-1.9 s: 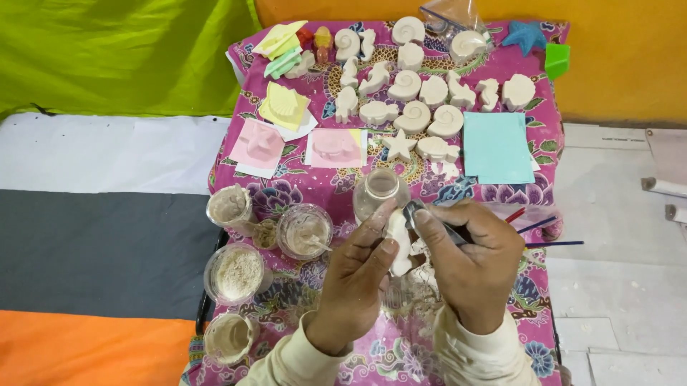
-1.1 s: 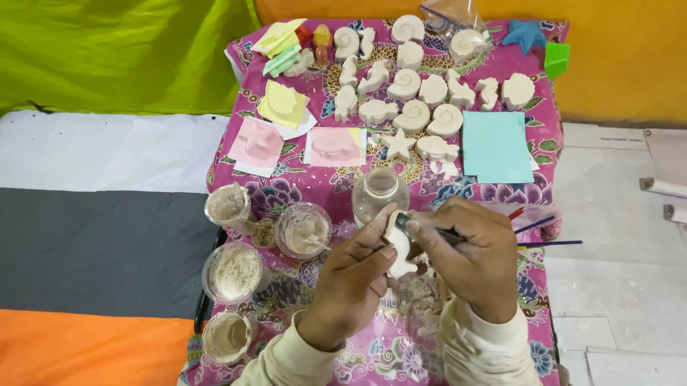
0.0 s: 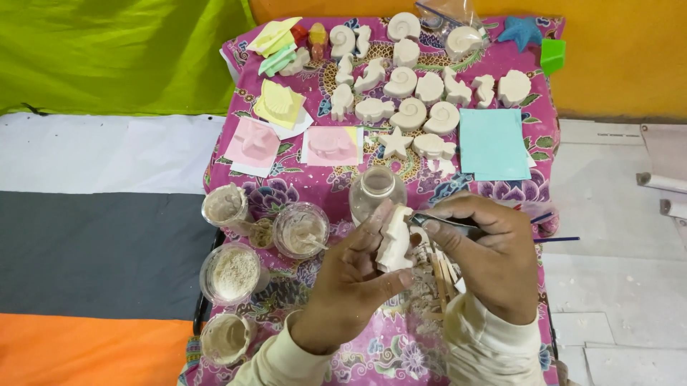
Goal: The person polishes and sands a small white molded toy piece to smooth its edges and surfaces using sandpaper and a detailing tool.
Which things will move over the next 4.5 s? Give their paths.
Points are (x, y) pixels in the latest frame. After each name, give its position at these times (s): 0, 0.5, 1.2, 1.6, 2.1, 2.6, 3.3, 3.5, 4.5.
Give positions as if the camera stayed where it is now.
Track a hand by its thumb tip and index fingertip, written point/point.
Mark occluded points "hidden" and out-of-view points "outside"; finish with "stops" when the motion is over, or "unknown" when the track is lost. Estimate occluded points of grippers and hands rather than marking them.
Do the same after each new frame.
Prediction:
folded gray sandpaper: (438, 222) (433, 227) (426, 249) (425, 240) (494, 203) (450, 216) (417, 231) (411, 241) (412, 237)
left hand: (407, 281)/(399, 211) (408, 283)/(397, 210) (407, 286)/(397, 207) (405, 281)/(394, 203) (396, 280)/(399, 209) (383, 267)/(387, 203) (397, 277)/(394, 209) stops
right hand: (429, 232)/(427, 218) (423, 236)/(420, 223) (419, 263)/(408, 252) (415, 251)/(412, 235) (482, 197)/(498, 192) (441, 223)/(447, 209) (415, 236)/(416, 222) (411, 247)/(408, 236) (408, 243)/(411, 234)

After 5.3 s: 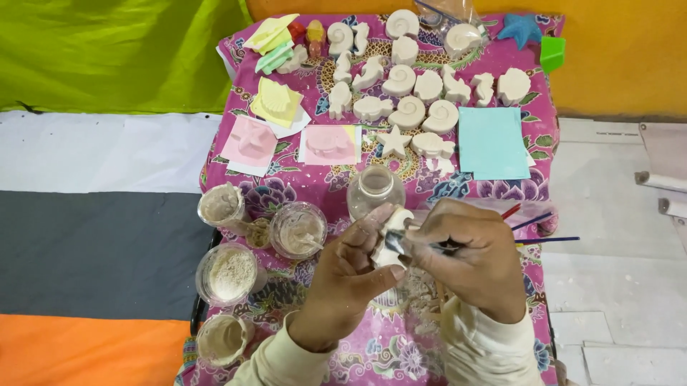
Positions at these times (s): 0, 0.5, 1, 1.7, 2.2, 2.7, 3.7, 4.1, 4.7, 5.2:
white plaster seahorse: (391, 238) (387, 243) (350, 264) (318, 261) (309, 257) (318, 267) (330, 268) (339, 264) (348, 262) (345, 262)
folded gray sandpaper: (410, 242) (470, 190) (476, 209) (449, 207) (380, 239) (380, 240) (373, 268) (366, 263) (366, 264) (377, 264)
left hand: (400, 280)/(395, 207) (375, 268)/(390, 210) (357, 287)/(346, 228) (325, 286)/(321, 245) (322, 283)/(309, 241) (319, 292)/(309, 226) (322, 288)/(321, 228) (332, 285)/(331, 226) (337, 283)/(338, 225) (338, 284)/(340, 224)
right hand: (407, 248)/(412, 247) (468, 193)/(483, 179) (478, 203)/(494, 193) (448, 204)/(455, 178) (389, 254)/(388, 237) (387, 256)/(389, 237) (387, 275)/(375, 258) (383, 273)/(369, 254) (390, 268)/(376, 250) (397, 270)/(381, 252)

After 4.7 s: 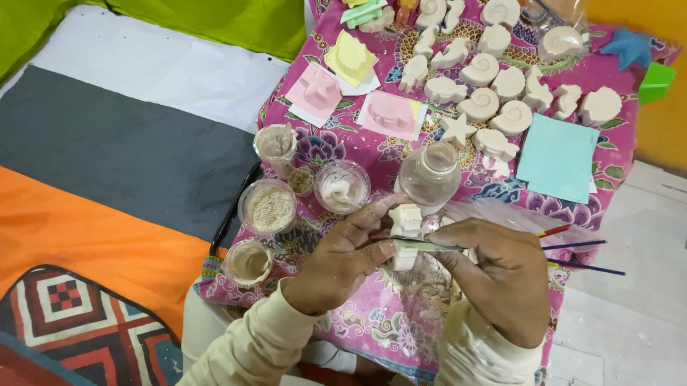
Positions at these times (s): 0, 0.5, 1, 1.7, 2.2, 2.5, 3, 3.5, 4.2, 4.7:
white plaster seahorse: (406, 236) (401, 235) (395, 230) (401, 240) (401, 233) (404, 235) (388, 223) (372, 214) (397, 219) (397, 221)
folded gray sandpaper: (423, 243) (432, 247) (472, 242) (432, 238) (439, 227) (440, 226) (477, 214) (464, 226) (472, 220) (469, 223)
left hand: (390, 252)/(404, 198) (389, 254)/(406, 199) (379, 246)/(394, 191) (392, 249)/(400, 198) (394, 251)/(398, 202) (395, 252)/(397, 207) (387, 238)/(386, 204) (344, 190)/(386, 205) (392, 237)/(396, 199) (395, 237)/(398, 206)
right hand: (446, 254)/(439, 233) (451, 258)/(441, 236) (479, 253)/(478, 237) (446, 246)/(444, 228) (452, 242)/(451, 223) (450, 242)/(449, 223) (475, 231)/(478, 198) (456, 238)/(459, 218) (464, 230)/(466, 217) (461, 231)/(463, 217)

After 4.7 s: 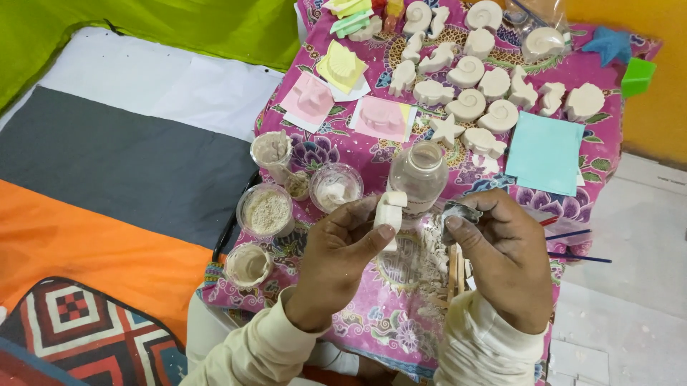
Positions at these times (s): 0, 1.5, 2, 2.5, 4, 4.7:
white plaster seahorse: (389, 218) (400, 232) stops
folded gray sandpaper: (459, 218) (443, 225) (445, 224) (443, 227) (445, 231) (449, 231)
left hand: (387, 233)/(390, 203) (388, 234)/(401, 210) (392, 239)/(404, 213) (392, 237)/(402, 213) (399, 245)/(406, 214) (397, 239)/(407, 212)
right hand: (451, 225)/(453, 212) (435, 228)/(435, 209) (436, 229)/(437, 206) (439, 230)/(434, 217) (440, 236)/(436, 232) (448, 245)/(460, 218)

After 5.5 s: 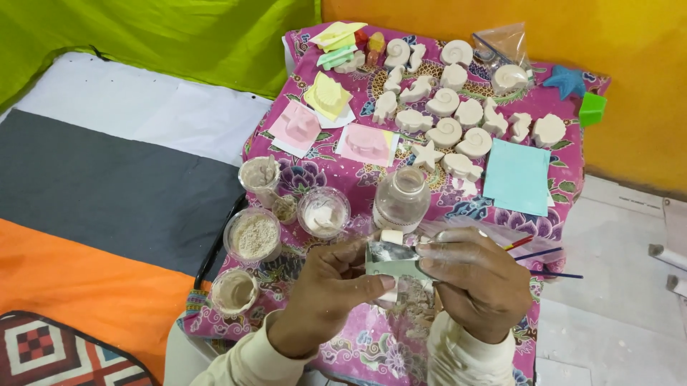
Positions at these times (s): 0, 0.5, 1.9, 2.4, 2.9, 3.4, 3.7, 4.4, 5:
folded gray sandpaper: (395, 259) (400, 277) (411, 270) (442, 237) (416, 250) (442, 239) (426, 256) (418, 229) (399, 247)
left hand: (386, 286)/(394, 251) (383, 289)/(391, 240) (373, 293)/(381, 246) (377, 277)/(391, 226) (385, 277)/(389, 226) (382, 275)/(384, 226) (384, 274)/(386, 226) (367, 257)/(390, 233) (366, 248)/(390, 221)
right hand: (419, 266)/(425, 260) (429, 276)/(432, 273) (438, 271)/(441, 276) (445, 249)/(445, 236) (420, 262)/(421, 241) (444, 251)/(453, 234) (435, 259)/(444, 244) (426, 240)/(429, 214) (401, 255)/(408, 257)

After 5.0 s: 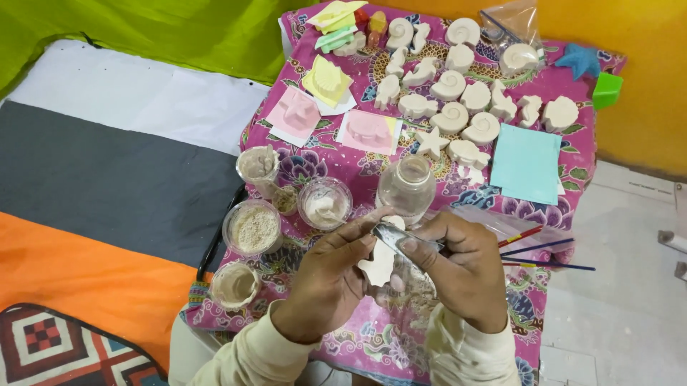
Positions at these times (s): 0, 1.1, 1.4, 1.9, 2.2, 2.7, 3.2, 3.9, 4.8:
white plaster seahorse: (382, 253) (380, 249) (381, 247) (381, 246) (380, 245) (383, 248) (383, 251) (389, 266) (378, 251)
folded gray sandpaper: (404, 239) (399, 234) (407, 220) (399, 226) (396, 231) (423, 202) (426, 221) (408, 220) (416, 224)
left hand: (369, 240)/(394, 212) (363, 239)/(385, 211) (363, 235)/(385, 214) (365, 232)/(388, 206) (364, 233)/(387, 209) (365, 240)/(388, 217) (364, 241)/(392, 215) (377, 245)/(397, 232) (360, 239)/(387, 221)
right hand: (406, 247)/(412, 249) (405, 245)/(407, 244) (414, 228)/(416, 225) (406, 238)/(407, 236) (402, 241)/(404, 242) (425, 210)/(425, 212) (434, 225)/(439, 225) (410, 229)/(412, 223) (422, 233)/(425, 234)

